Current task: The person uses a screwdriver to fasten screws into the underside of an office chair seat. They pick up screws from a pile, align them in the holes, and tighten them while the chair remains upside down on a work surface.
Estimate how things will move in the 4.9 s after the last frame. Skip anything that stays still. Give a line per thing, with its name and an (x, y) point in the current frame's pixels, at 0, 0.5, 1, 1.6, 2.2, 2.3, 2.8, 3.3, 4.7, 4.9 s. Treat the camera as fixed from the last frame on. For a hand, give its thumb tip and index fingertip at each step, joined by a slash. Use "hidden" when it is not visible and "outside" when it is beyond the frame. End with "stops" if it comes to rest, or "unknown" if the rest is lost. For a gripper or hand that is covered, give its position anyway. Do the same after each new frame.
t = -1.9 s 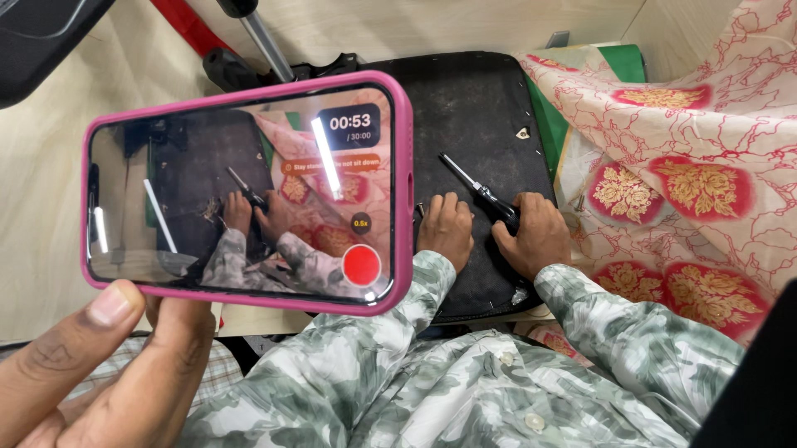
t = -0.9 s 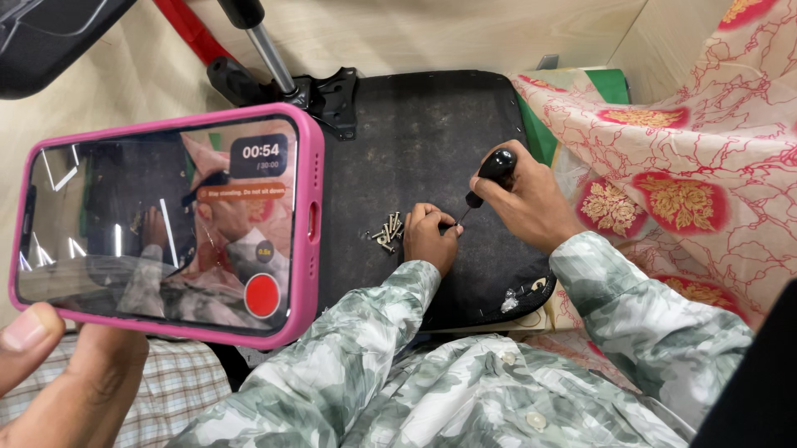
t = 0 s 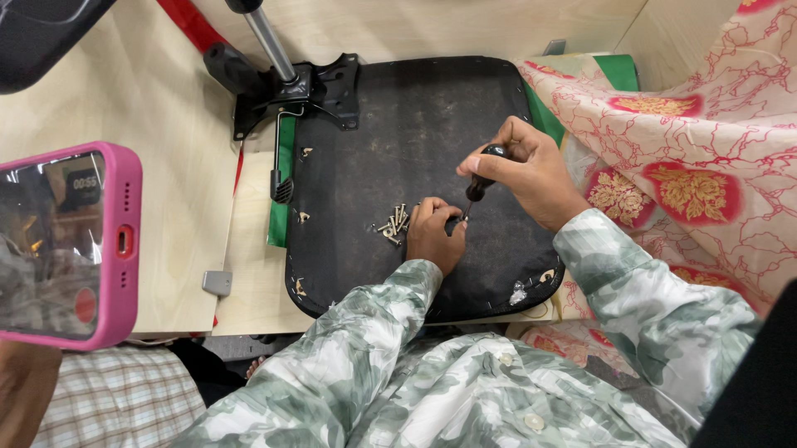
black-handled screwdriver: (481, 182) (475, 177) (474, 189) (468, 180) (463, 185) (464, 185) (465, 178) (476, 184) (466, 174) (463, 182)
right hand: (480, 158)/(490, 155) (484, 129)/(466, 147) (467, 148)/(471, 156) (478, 135)/(458, 155) (458, 145)/(451, 152) (457, 142)/(453, 163) (473, 139)/(462, 152) (474, 140)/(469, 160) (475, 125)/(459, 138) (460, 146)/(460, 156)

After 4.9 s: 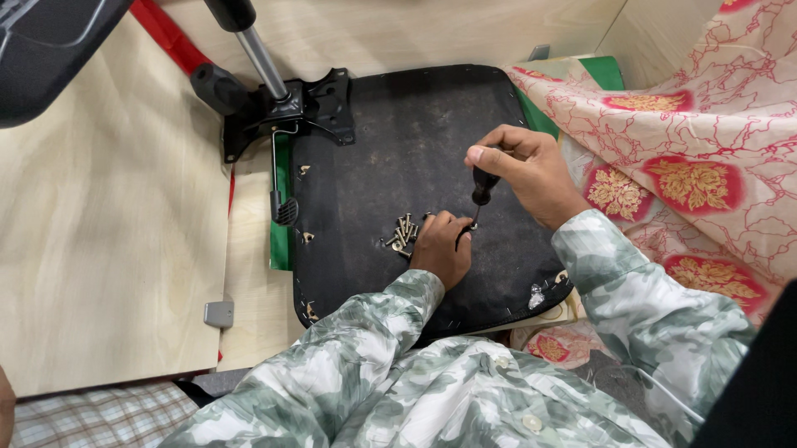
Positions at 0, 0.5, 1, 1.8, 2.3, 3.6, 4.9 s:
black-handled screwdriver: (483, 188) (488, 186) (481, 182) (484, 188) (481, 187) (491, 182) (502, 182)
right hand: (478, 152)/(478, 162) (479, 132)/(474, 161) (487, 135)/(472, 152) (488, 133)/(476, 165) (479, 154)/(478, 158) (498, 145)/(493, 158) (516, 126)/(500, 147)

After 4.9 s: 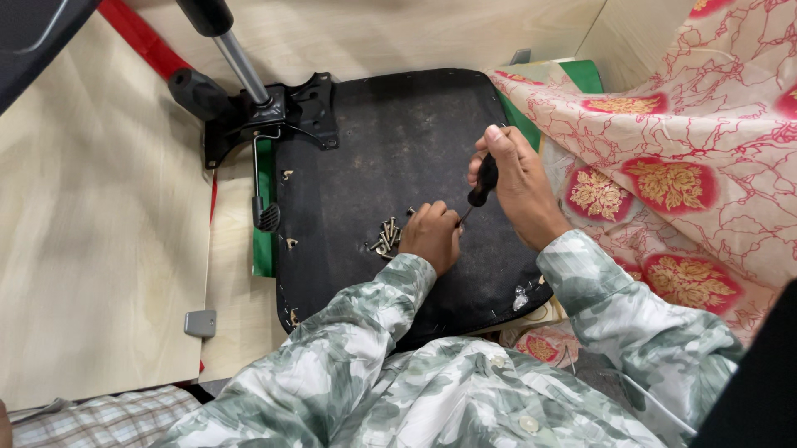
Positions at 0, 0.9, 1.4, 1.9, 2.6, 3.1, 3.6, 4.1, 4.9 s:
right hand: (494, 130)/(480, 152) (477, 150)/(467, 163) (480, 142)/(457, 161) (478, 148)/(464, 158) (490, 143)/(463, 140) (466, 167)/(463, 178) (470, 149)/(458, 152) (475, 156)/(461, 159) (466, 161)/(458, 164)

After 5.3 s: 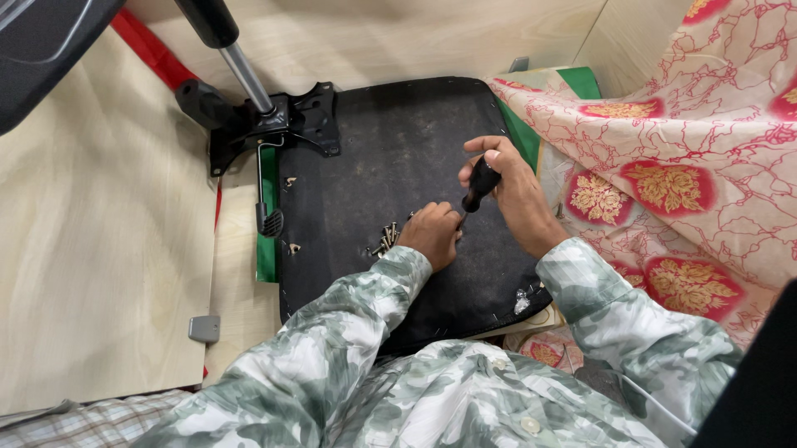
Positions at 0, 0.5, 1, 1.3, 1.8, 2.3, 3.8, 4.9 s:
right hand: (492, 151)/(468, 155) (472, 158)/(462, 167) (472, 158)/(459, 163) (476, 138)/(463, 169) (462, 163)/(469, 165) (449, 156)/(460, 184) (484, 155)/(464, 167) (471, 167)/(466, 171)

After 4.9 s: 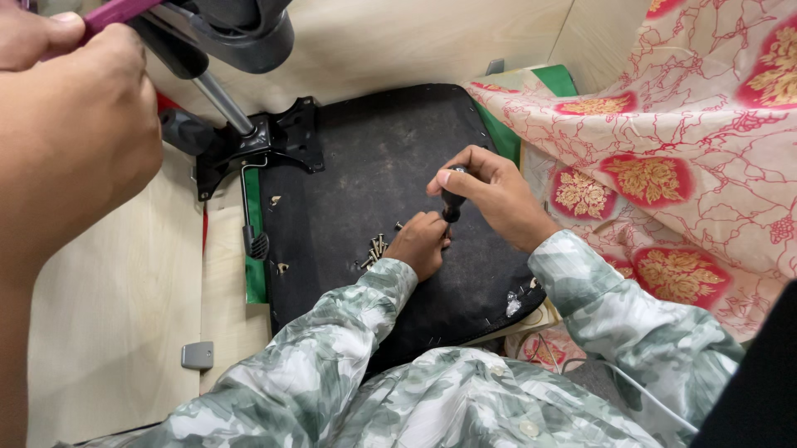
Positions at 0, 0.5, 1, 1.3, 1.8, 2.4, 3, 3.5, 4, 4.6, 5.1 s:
left hand: (448, 240)/(446, 240) (455, 240)/(443, 239) (450, 239)/(443, 240) (446, 238)/(445, 240) (452, 240)/(444, 239) (449, 239)/(448, 235) (453, 243)/(444, 238) (448, 240)/(447, 238) (451, 241)/(444, 214) (452, 242)/(446, 225) (450, 240)/(442, 225)
right hand: (447, 175)/(444, 179) (443, 169)/(445, 191) (439, 173)/(432, 189) (429, 182)/(439, 184) (448, 152)/(437, 174) (437, 180)/(441, 185) (459, 155)/(448, 181) (432, 177)/(450, 183) (442, 151)/(435, 179) (435, 185)/(441, 184) (427, 180)/(427, 191)

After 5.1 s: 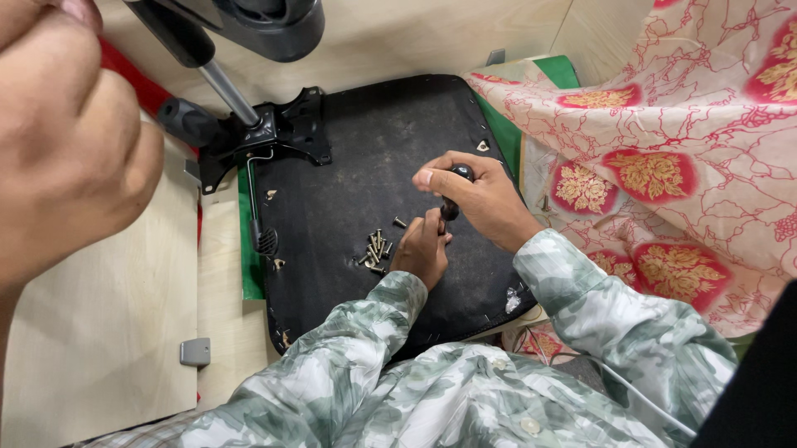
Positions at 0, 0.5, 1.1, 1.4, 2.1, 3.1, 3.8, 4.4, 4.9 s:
right hand: (428, 176)/(428, 187) (462, 153)/(443, 176) (438, 181)/(438, 186) (440, 170)/(438, 160) (472, 140)/(446, 152) (425, 178)/(417, 185) (460, 161)/(458, 172) (452, 148)/(436, 161) (437, 184)/(452, 187)

